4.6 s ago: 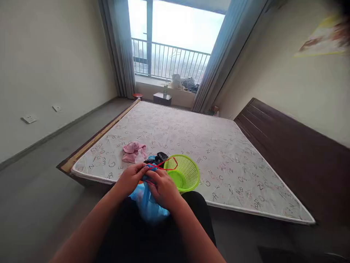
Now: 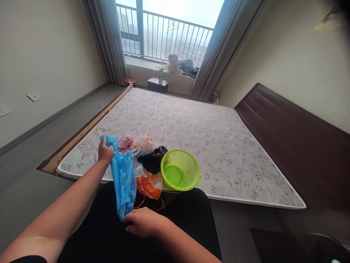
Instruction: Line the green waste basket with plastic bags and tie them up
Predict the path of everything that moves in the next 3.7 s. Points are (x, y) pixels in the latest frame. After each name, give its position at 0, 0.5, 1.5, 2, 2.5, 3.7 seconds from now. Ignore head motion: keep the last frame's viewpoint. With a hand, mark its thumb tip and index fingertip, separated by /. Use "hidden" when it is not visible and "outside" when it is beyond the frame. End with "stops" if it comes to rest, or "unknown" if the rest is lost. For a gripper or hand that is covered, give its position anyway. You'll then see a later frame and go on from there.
blue plastic bag: (124, 178) (120, 178) (116, 173) (116, 170) (117, 169) (123, 162)
green waste basket: (180, 170) (180, 170) (180, 170) (180, 170) (180, 170) (184, 145)
left hand: (111, 145)/(105, 134) (123, 155)/(115, 148) (115, 168)/(109, 163) unknown
right hand: (127, 231)/(123, 223) (150, 217)/(144, 205) (173, 201)/(168, 197) (180, 208)/(176, 205) (201, 181)/(197, 183) (191, 154)/(193, 153)

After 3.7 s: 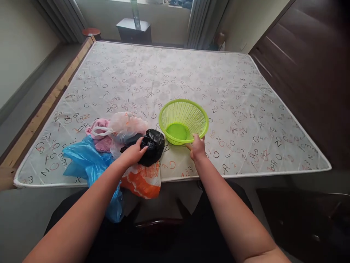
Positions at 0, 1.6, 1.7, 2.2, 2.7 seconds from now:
green waste basket: (183, 122) (179, 123) (179, 123) (178, 123) (175, 124)
black plastic bag: (149, 147) (154, 149) (153, 149) (155, 151) (155, 153)
left hand: (147, 147)/(143, 138) (154, 164)/(153, 159) (154, 164)/(153, 159) (156, 166)/(154, 159) (152, 162)/(155, 160)
right hand: (194, 134)/(197, 131) (189, 136)/(191, 132) (189, 136)/(191, 132) (188, 137)/(189, 134) (185, 137)/(188, 133)

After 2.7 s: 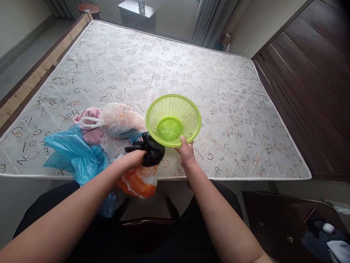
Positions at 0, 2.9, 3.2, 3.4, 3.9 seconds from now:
black plastic bag: (149, 150) (138, 130) stops
left hand: (145, 159)/(148, 157) (149, 153)/(150, 135) (149, 154)/(152, 137) stops
right hand: (182, 136)/(185, 133) (153, 168)/(155, 152) unknown

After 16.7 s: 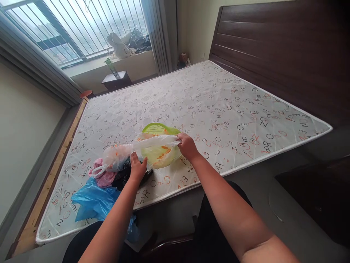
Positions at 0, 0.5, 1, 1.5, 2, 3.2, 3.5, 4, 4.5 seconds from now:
green waste basket: (160, 144) (160, 144) (167, 160) (164, 162) (160, 156) (162, 158) (165, 158) (160, 160) (161, 163)
white and orange plastic bag: (157, 149) (159, 147) (159, 159) (160, 159) (156, 154) (162, 158) (164, 158) (160, 160) (160, 163)
left hand: (146, 158)/(135, 151) (151, 157)/(144, 148) (150, 172)/(145, 169) (150, 151)/(147, 151) (145, 141)/(141, 134) (143, 161)/(138, 151) (167, 179)/(169, 173) (152, 183)/(160, 178) (153, 188)/(161, 185)
right hand: (177, 140)/(174, 142) (180, 140)/(178, 127) (180, 135)/(179, 135) (177, 136)/(176, 135) (182, 137)/(180, 137) (186, 137)/(183, 136) (176, 139)/(174, 134) (174, 141)/(173, 140) (174, 151)/(170, 145)

